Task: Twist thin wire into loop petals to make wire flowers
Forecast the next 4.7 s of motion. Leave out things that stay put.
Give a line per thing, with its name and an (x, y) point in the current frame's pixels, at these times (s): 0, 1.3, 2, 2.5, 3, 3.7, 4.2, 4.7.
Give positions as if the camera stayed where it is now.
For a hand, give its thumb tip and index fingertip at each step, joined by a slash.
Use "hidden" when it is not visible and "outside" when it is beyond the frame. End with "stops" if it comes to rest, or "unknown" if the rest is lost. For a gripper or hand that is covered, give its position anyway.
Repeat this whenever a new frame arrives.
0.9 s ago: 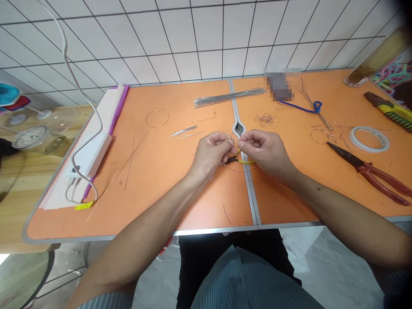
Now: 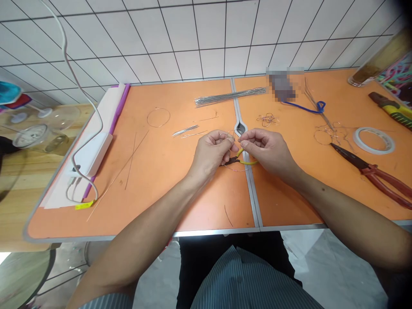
thin wire with loop petals: (232, 146) (236, 143) (236, 141) (238, 140) (238, 144) (230, 147) (227, 143) (236, 145)
red-handled long-nose pliers: (370, 171) (370, 171) (370, 171) (370, 171) (370, 171) (370, 171) (368, 172) (393, 166)
left hand: (235, 141)/(232, 143) (239, 139)/(234, 140) (237, 137)/(233, 139) (241, 137)/(235, 139) (243, 140)/(237, 141) (235, 140)/(228, 139) (229, 140)/(226, 136) (230, 135)/(226, 131)
right hand: (242, 144)/(240, 144) (242, 147)/(242, 146) (246, 146)/(246, 149) (245, 148)/(245, 147) (246, 145)/(246, 149) (254, 150)/(256, 140) (370, 180)/(373, 171) (376, 179)/(374, 174)

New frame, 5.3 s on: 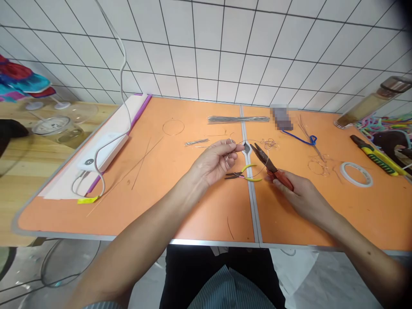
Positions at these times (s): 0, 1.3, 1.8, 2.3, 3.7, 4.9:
thin wire with loop petals: (241, 152) (234, 144) (231, 146) (231, 147) (243, 155) (245, 154)
red-handled long-nose pliers: (274, 172) (332, 190) stops
small yellow-handled pliers: (241, 174) (246, 173) (256, 159) (252, 154) (258, 157) (262, 156)
left hand: (235, 147)/(232, 145) (229, 140)/(227, 138) (228, 141)/(225, 137) (230, 137)/(230, 136) (250, 150)/(244, 153) (252, 146)/(244, 152)
right hand: (272, 178)/(267, 181) (249, 179)/(254, 175) (253, 165)/(265, 169) (248, 157)/(241, 160) (256, 160)/(248, 151) (262, 158)/(256, 145)

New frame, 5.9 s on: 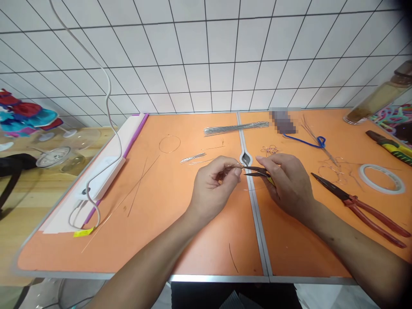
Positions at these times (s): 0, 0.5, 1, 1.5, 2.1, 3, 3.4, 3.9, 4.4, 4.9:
small yellow-handled pliers: (263, 173) (264, 172) (260, 173) (255, 173) (249, 174) stops
right hand: (262, 171)/(256, 158) (262, 170)/(256, 159) (261, 170)/(256, 161) (262, 171)/(254, 163) (259, 172)/(250, 166) (264, 170)/(253, 171) (264, 170)/(254, 174) stops

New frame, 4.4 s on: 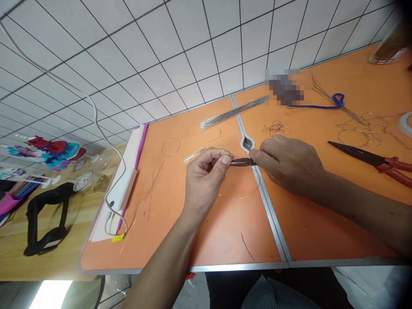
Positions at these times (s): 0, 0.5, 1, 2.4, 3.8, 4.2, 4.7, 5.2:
left hand: (232, 154)/(231, 161) (229, 153)/(232, 160) (226, 153)/(230, 152) (230, 154)/(231, 153) stops
right hand: (264, 151)/(258, 159) (264, 150)/(257, 157) (255, 153)/(254, 152) (254, 153)/(256, 153) (247, 161)/(254, 155) (247, 161)/(255, 156) (247, 162)/(254, 155) (247, 163)/(251, 153)

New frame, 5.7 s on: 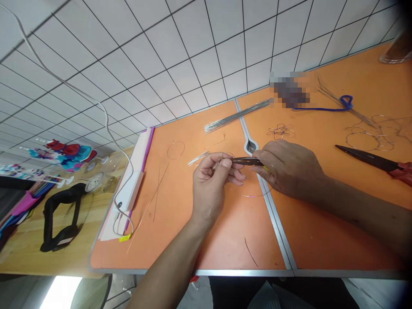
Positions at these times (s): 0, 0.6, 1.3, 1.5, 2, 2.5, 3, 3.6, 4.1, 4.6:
right hand: (250, 168)/(258, 160) (249, 168)/(259, 163) (250, 168)/(257, 162) (250, 168)/(258, 165) (250, 171)/(260, 167) (251, 171)/(261, 169) (249, 170)/(260, 167) (250, 170)/(257, 165) (250, 170)/(260, 167) (251, 171)/(263, 170)

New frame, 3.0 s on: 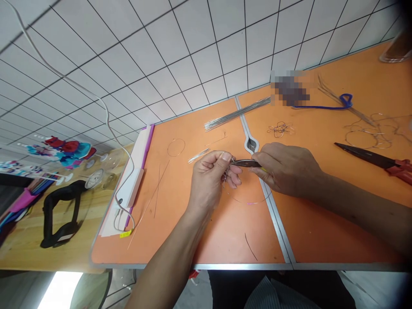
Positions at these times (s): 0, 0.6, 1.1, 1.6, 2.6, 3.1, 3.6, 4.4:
thin wire with loop petals: (232, 167) (233, 165) (233, 166) (233, 167) (230, 162) (237, 169) (239, 167) (244, 165)
small yellow-handled pliers: (252, 163) (253, 161) (253, 163) (253, 164) (268, 141) (265, 148) (266, 147) (270, 144)
left hand: (235, 151)/(234, 162) (232, 150)/(235, 159) (234, 151)/(235, 160) (234, 151)/(235, 161) (227, 145)/(227, 155) (237, 151)/(234, 163) (235, 152)/(237, 162) (236, 152)/(240, 154)
right hand: (250, 167)/(260, 164) (250, 167)/(258, 162) (251, 167)/(261, 164) (251, 167)/(264, 167) (260, 147)/(261, 156) (257, 157)/(263, 162) (256, 156)/(263, 161) (260, 153)/(265, 158)

